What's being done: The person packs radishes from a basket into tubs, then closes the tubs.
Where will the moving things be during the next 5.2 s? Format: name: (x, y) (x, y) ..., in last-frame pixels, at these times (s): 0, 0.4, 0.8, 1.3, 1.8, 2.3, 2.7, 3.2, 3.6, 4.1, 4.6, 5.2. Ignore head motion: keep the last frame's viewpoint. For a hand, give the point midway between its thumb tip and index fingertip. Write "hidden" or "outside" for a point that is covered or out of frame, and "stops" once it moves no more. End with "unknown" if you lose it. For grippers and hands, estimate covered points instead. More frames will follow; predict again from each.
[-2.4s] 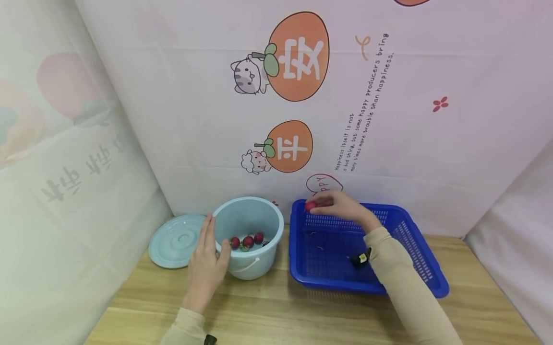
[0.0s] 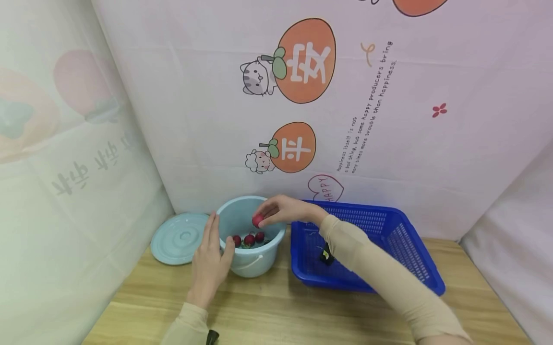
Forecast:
light blue round lid: (183, 237) (183, 237) (183, 237) (183, 237) (183, 237) (183, 237) (183, 237) (183, 237) (183, 237) (184, 234) (185, 234) (195, 245)
left hand: (229, 226) (229, 226) (229, 225) (229, 225) (229, 225) (230, 226) (229, 227) (229, 222) (197, 217) (178, 242) (175, 246) (172, 244)
right hand: (262, 223) (264, 233) (263, 231) (260, 227) (259, 225) (262, 215) (289, 205) (320, 206) (325, 208) unknown

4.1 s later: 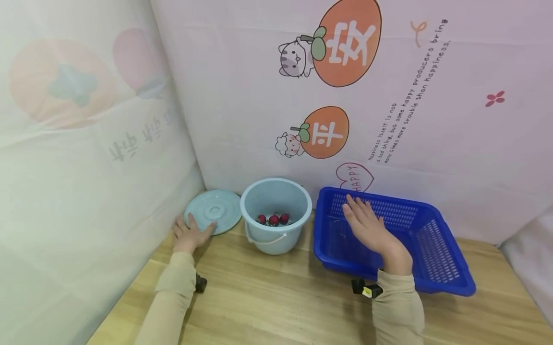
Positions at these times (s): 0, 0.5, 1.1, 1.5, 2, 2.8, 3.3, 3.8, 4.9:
light blue round lid: (213, 212) (214, 212) (223, 223) (219, 226) (212, 220) (236, 188) (289, 207) (283, 214) (283, 211)
left hand: (207, 219) (205, 223) (202, 221) (195, 220) (191, 207) (219, 189) (272, 212) (274, 216) (273, 223)

